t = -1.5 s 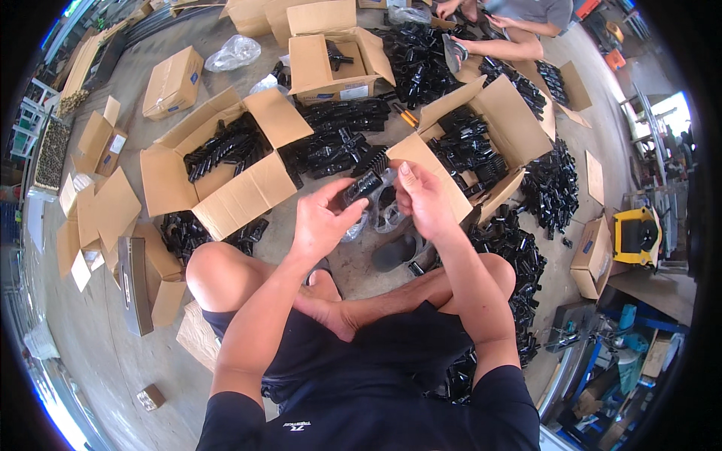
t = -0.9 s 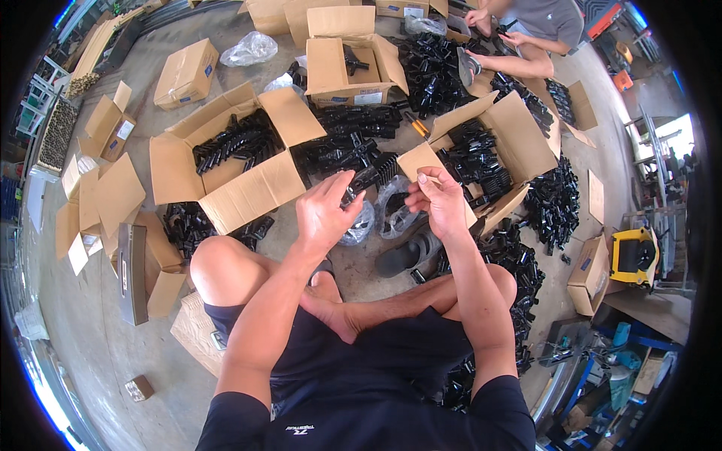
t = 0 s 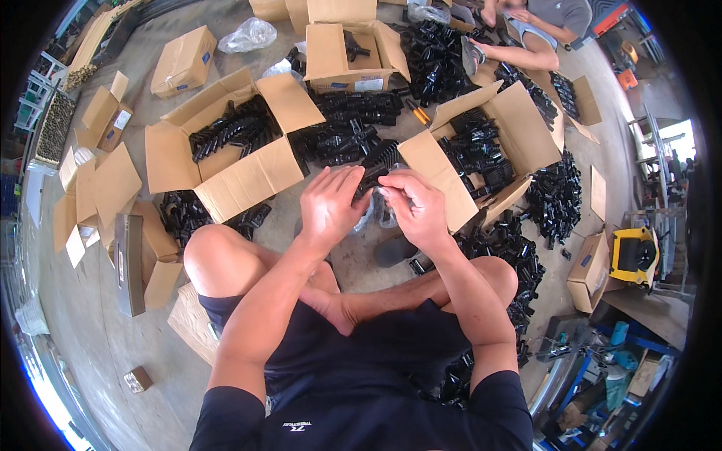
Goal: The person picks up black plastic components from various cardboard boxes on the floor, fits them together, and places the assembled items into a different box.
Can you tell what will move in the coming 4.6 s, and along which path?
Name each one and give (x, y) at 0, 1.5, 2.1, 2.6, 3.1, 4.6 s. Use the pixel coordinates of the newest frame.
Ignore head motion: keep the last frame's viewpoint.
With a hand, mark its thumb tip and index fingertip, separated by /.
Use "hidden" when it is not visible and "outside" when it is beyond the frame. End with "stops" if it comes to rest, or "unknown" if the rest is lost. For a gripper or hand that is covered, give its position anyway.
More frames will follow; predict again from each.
black plastic T-shaped connector: (368, 183) (382, 186) (361, 180) (362, 175) stops
left hand: (367, 191)/(361, 169) (376, 198)/(372, 178) (350, 177)/(345, 174) (351, 172)/(346, 171) (345, 163)/(343, 162) (350, 174)/(346, 170)
right hand: (389, 191)/(385, 180) (390, 187)/(387, 171) (393, 193)/(399, 190) (396, 196)/(398, 191) (394, 151)/(394, 145) (369, 182)/(366, 179)

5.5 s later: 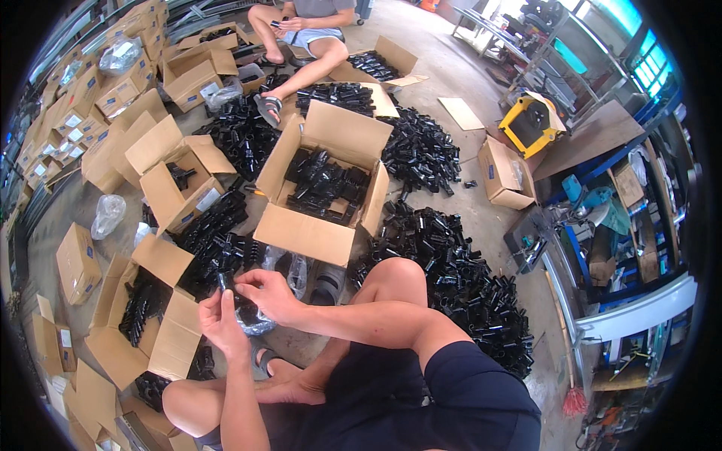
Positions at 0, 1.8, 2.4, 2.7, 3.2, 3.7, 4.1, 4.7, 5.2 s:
right hand: (238, 286)/(237, 283) (246, 283)/(245, 284) (247, 280)/(251, 286) stops

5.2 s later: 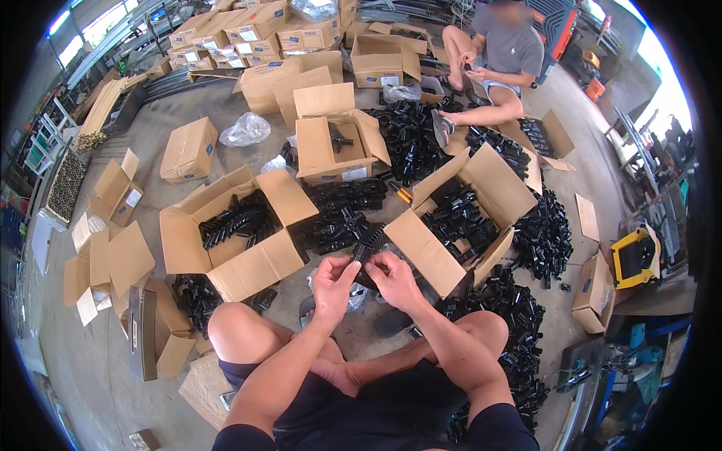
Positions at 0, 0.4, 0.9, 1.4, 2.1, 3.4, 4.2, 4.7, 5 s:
black plastic T-shaped connector: (361, 263) (362, 263) (363, 264) (358, 263) (362, 271) hidden hidden (347, 328) (347, 328)
left hand: (355, 263)/(352, 261) (354, 263)/(351, 262) (354, 262)/(351, 260) (349, 261)/(349, 254) (358, 263)/(357, 258) (321, 254)/(348, 252) (301, 380)/(357, 401) (328, 270)/(340, 278) (357, 283)/(362, 278)
right hand: (367, 268)/(371, 266) (367, 267)/(370, 266) (368, 263)/(366, 268) (360, 270)/(361, 272) (631, 298)/(627, 261) (647, 61)/(563, 66) (334, 263)/(405, 349) (406, 251)/(398, 302) (491, 158)/(443, 191)

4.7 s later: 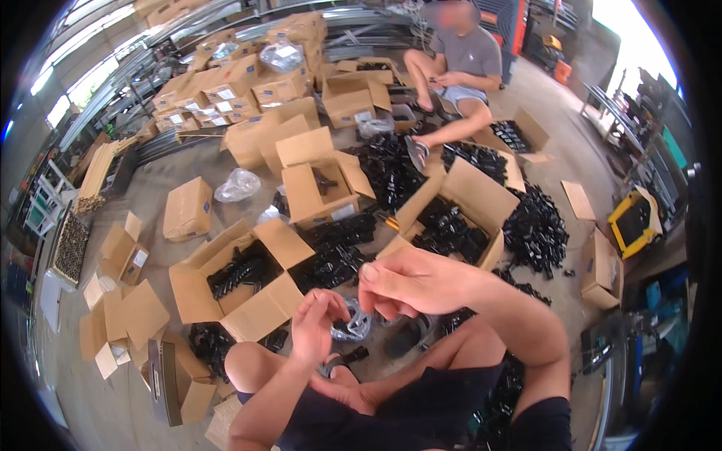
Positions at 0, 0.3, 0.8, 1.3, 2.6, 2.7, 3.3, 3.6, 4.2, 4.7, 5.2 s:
black plastic T-shaped connector: (355, 355) (355, 355) (355, 355) (355, 355) (356, 301) (358, 305) (361, 294) (353, 295) (353, 292) (369, 284) (358, 276)
left hand: (320, 300)/(332, 305) (355, 310)/(358, 305) (367, 317)/(371, 319) (350, 314)/(348, 319) (363, 310)/(362, 296) (366, 316)/(365, 302) (375, 306)/(366, 297) (358, 301)/(364, 297) (347, 286)/(352, 282) (363, 292)/(362, 282) (354, 289)/(348, 278)
right hand: (361, 267)/(374, 313) (431, 175)/(397, 213) (442, 231)/(403, 260) (453, 230)/(426, 242) (380, 278)/(369, 281) (371, 287)/(366, 288) (368, 281)/(370, 289) (365, 283)/(358, 279) (363, 283)/(361, 273) (371, 281)/(368, 269) (370, 264)/(366, 266)

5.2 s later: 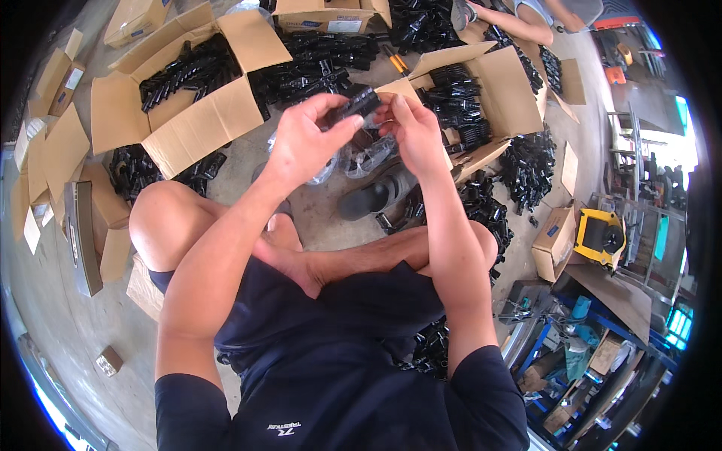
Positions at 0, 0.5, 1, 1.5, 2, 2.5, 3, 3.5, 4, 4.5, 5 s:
black plastic T-shaped connector: (357, 108) (325, 67) (337, 78) (346, 97) (346, 108) (346, 110) (345, 115) (354, 111) (361, 110) (343, 104) (352, 125)
left hand: (356, 125)/(350, 107) (332, 77)/(317, 63) (335, 90)/(320, 68) (343, 108)/(332, 85) (340, 119)/(337, 95) (343, 121)/(342, 98) (345, 123)/(344, 101) (355, 123)/(349, 101) (356, 122)/(352, 105) (334, 97)/(330, 90) (347, 117)/(341, 112)
right hand: (387, 100)/(376, 100) (303, 153)/(308, 153) (307, 145)/(307, 142) (406, 92)/(395, 89) (374, 109)/(372, 94) (365, 115)/(364, 106) (359, 119)/(359, 109) (370, 118)/(370, 92) (368, 114)/(365, 97) (366, 136)/(371, 140) (351, 159)/(353, 151)

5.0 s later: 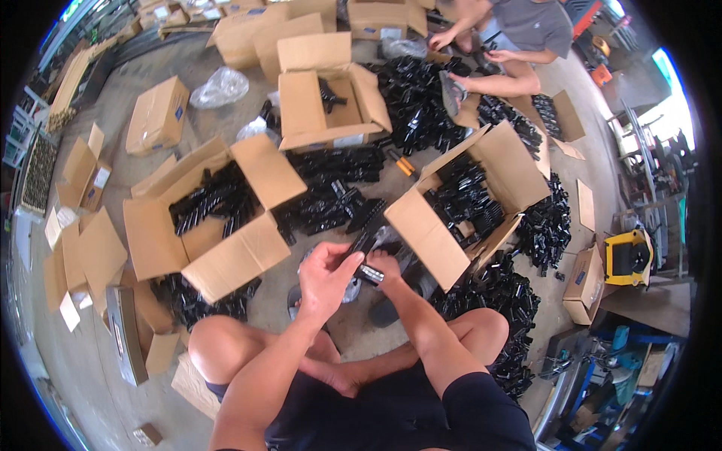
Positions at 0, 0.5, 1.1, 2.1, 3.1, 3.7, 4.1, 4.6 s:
black plastic T-shaped connector: (364, 255) (355, 255) (339, 242) (358, 251) (380, 251) (366, 252) (366, 254) (372, 253)
left hand: (357, 256)/(351, 252) (346, 256)/(340, 250) (322, 239)/(327, 238) (352, 256)/(348, 246) (362, 255)/(355, 244) (364, 262)/(355, 250) stops
right hand: (372, 266)/(373, 257) (363, 264)/(366, 259) (389, 228)/(386, 226) (370, 255)/(365, 252) (372, 258)/(367, 253) (375, 261)/(370, 253) (374, 259)/(370, 253) (374, 262)/(368, 258)

